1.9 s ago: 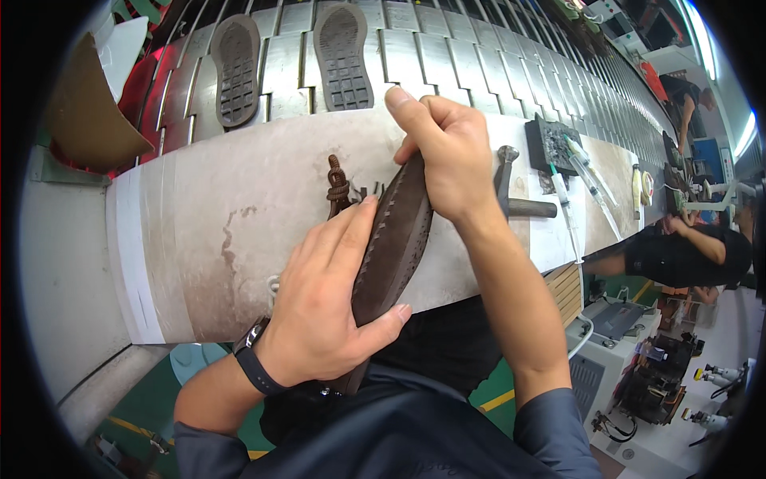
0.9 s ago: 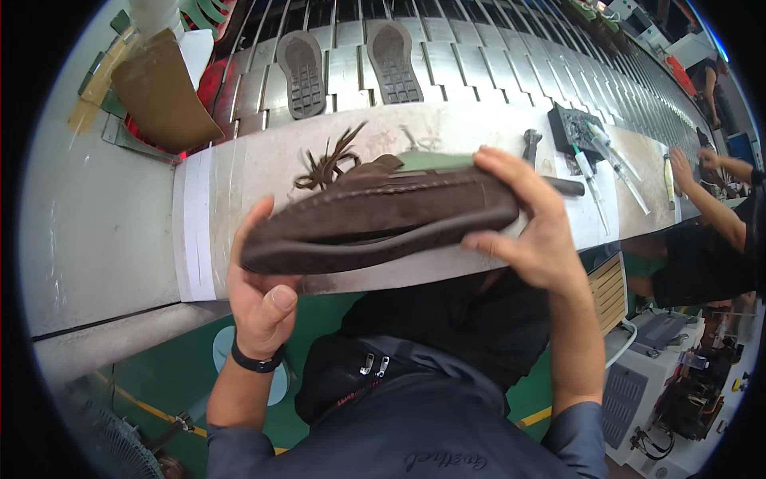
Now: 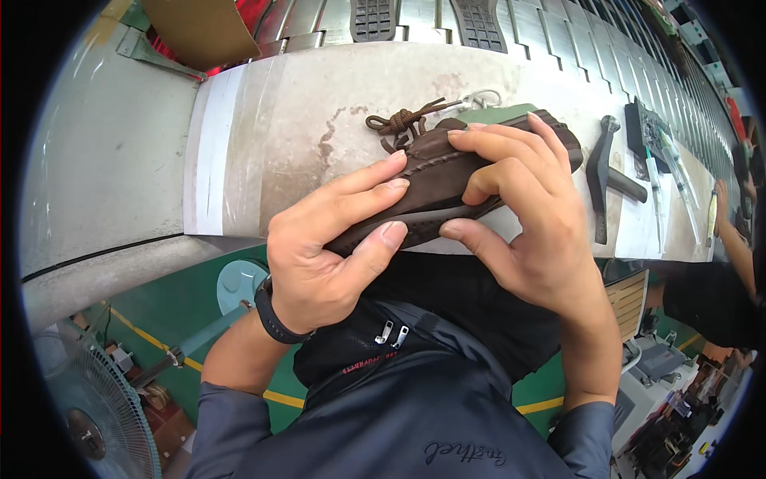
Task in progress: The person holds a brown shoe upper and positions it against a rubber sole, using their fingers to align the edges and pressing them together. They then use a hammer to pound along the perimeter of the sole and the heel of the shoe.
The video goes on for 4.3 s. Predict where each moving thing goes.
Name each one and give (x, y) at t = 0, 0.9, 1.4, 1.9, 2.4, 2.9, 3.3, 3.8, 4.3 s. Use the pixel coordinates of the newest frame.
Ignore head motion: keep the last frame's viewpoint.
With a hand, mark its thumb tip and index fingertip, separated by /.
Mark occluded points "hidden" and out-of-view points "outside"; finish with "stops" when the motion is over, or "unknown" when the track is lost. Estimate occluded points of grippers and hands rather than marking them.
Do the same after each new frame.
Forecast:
brown moccasin shoe with sole: (437, 186) (457, 179) (467, 171) (480, 168) (484, 166) (485, 188) (487, 194) (490, 192) (495, 197)
left hand: (402, 233)/(405, 179) (425, 212)/(402, 174) (438, 217)/(410, 175) (439, 208)/(407, 170) (444, 216)/(415, 180) (493, 101)/(496, 80) (515, 113)/(517, 88) (519, 122)/(521, 83) (494, 100)/(483, 71)
right hand: (459, 225)/(483, 195) (484, 215)/(510, 187) (478, 210)/(510, 186) (483, 214)/(510, 125) (492, 205)/(512, 137) (527, 173)/(540, 191) (521, 168)/(537, 206) (536, 143)/(526, 195) (555, 123)/(566, 134)

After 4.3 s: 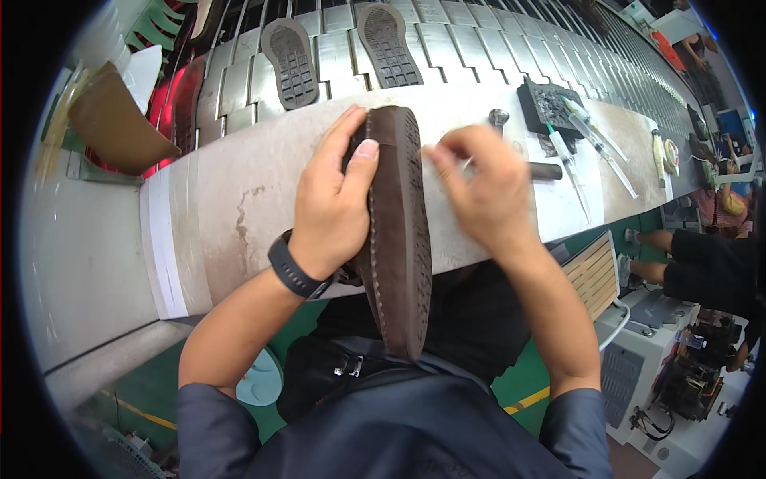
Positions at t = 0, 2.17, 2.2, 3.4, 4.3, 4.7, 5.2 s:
brown moccasin shoe with sole: (395, 228) (391, 208) (389, 210) (389, 222) (441, 260) (386, 283) (388, 216)
cobbler's hammer: (533, 170) (470, 148) (473, 150) (487, 170) (694, 445) (553, 427) (487, 369)
left hand: (367, 143)/(360, 114) (419, 294)/(418, 276) (418, 293)/(416, 276) (415, 159)/(358, 86) (446, 323)/(459, 167) (393, 373)/(403, 359) (408, 310)/(413, 273)
right hand: (431, 142)/(450, 147) (435, 156)/(439, 148) (435, 157)/(441, 149) (470, 141)/(440, 132) (583, 398)/(603, 311) (490, 425)/(485, 393) (460, 353)/(469, 322)

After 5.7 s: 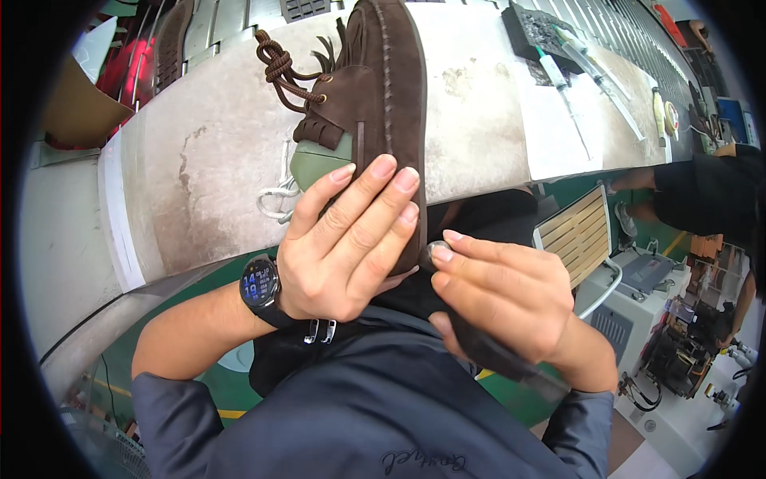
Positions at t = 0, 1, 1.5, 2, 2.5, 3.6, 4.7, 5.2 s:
brown moccasin shoe with sole: (377, 126) (371, 127) (374, 126) (370, 127) (375, 129) (358, 119) (380, 105) (379, 96)
cobbler's hammer: (485, 345) (516, 254) (497, 291) (486, 339) (454, 353) (511, 237) (528, 99) (515, 14)
left hand: (402, 244)/(403, 203) (403, 260)/(400, 207) (401, 259)/(398, 204) (398, 242)/(398, 205) (399, 245)/(400, 210) (398, 256)/(349, 144) (410, 144)/(344, 10) (405, 151)/(341, 15)
right hand: (448, 296)/(450, 272) (472, 260)/(464, 223) (461, 290)/(466, 252) (434, 295)/(441, 261) (431, 309)/(440, 291) (441, 240)/(435, 201) (455, 98)/(446, 73) (440, 20)/(433, 13)

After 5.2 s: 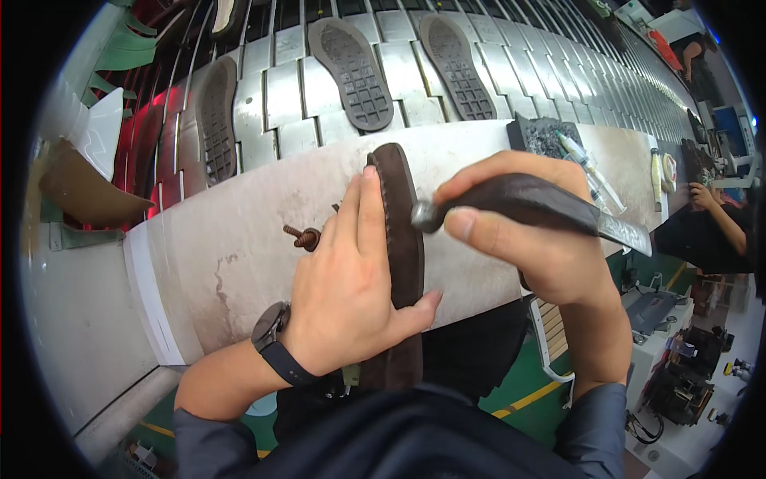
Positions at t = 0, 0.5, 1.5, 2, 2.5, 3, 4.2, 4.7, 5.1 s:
brown moccasin shoe with sole: (401, 251) (380, 244) (502, 412) (497, 453) outside (405, 382) (378, 300) (367, 293) (279, 258)
cobbler's hammer: (527, 201) (533, 214) outside hidden outside outside (461, 445) (495, 405) (437, 286)
left hand: (421, 290)/(365, 164) (413, 296)/(309, 138) (479, 399)/(582, 419) (470, 426)/outside (464, 473)/outside (435, 408)/(457, 429) (402, 355)/(372, 343) (394, 362)/(357, 344) (226, 336)/(213, 274)
right hand: (459, 214)/(453, 190) (538, 194)/(493, 153) outside unknown

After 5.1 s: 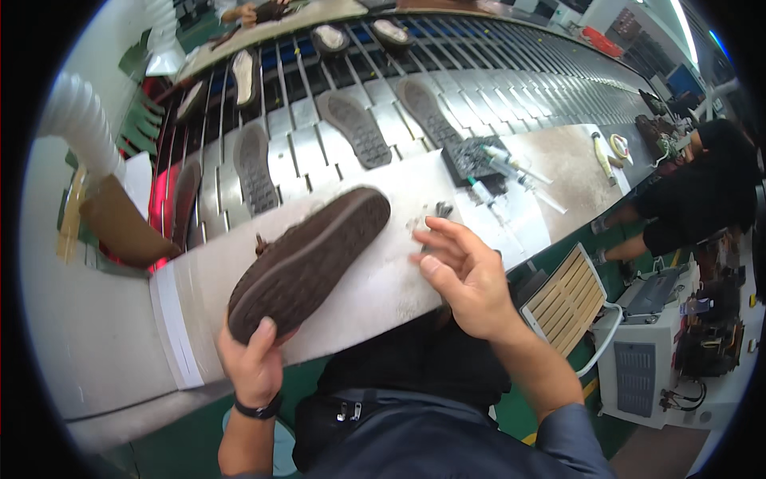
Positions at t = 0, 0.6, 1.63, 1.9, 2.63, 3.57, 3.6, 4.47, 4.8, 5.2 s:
brown moccasin shoe with sole: (309, 261) (486, 109) (489, 96) stops
brown rubber sole: (427, 114) hidden (410, 87) (377, 17) (393, 24) (373, 282) (383, 278) (348, 381) (282, 407) (264, 382)
brown shoe upper on last: (390, 34) (390, 34) (390, 34) (390, 34) (399, 55) (241, 277) (237, 275) (268, 300) (260, 301) (225, 312)
left hand: (270, 319)/(255, 282) (314, 304)/(308, 278) (291, 342)/(285, 329) (293, 343)/(286, 332) (286, 348)/(278, 337) (205, 313)/(192, 267) (193, 309)/(189, 263) (207, 263)/(208, 187) (223, 292)/(230, 212) (135, 404)/(246, 268)
right hand: (425, 257)/(427, 220) (517, 104)/(488, 110) (423, 120)/(441, 87) (407, 48)/(416, 19) (407, 63)/(428, 35) (372, 293)/(350, 248) (380, 292)/(359, 245) (374, 381)/(358, 348) (326, 392)/(307, 358) (314, 382)/(298, 358)

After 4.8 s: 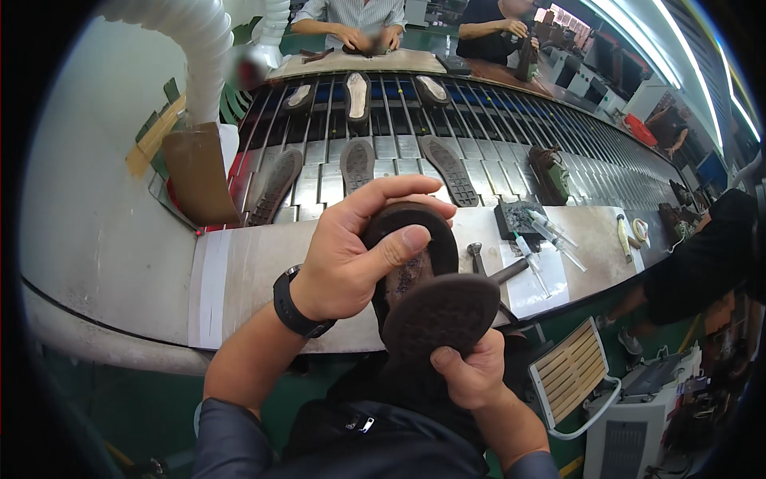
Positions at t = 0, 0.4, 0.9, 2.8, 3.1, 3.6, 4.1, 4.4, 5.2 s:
brown rubber sole: (436, 326) (423, 311) (413, 301) (446, 257) (438, 250) (431, 245) (415, 251) (352, 304) (294, 300)
brown shoe upper on last: (409, 257) (393, 239) (390, 242) (353, 253) (334, 247) (329, 245) (309, 234) (310, 238) (313, 271)
left hand: (422, 228)/(432, 184) (368, 260)/(439, 220) (412, 350)/(438, 231) (396, 144)/(448, 173) (423, 177)/(450, 168) (414, 182)/(439, 157) (388, 221)/(419, 159) (293, 249)/(353, 229) (269, 283)/(280, 251)
right hand: (429, 349)/(418, 318) (418, 340)/(405, 320) (414, 342)/(402, 320) (460, 276)/(428, 255) (459, 268)/(426, 249) (450, 256)/(422, 238) (433, 269)/(413, 248) (380, 335)/(376, 329) (321, 330)/(327, 324)

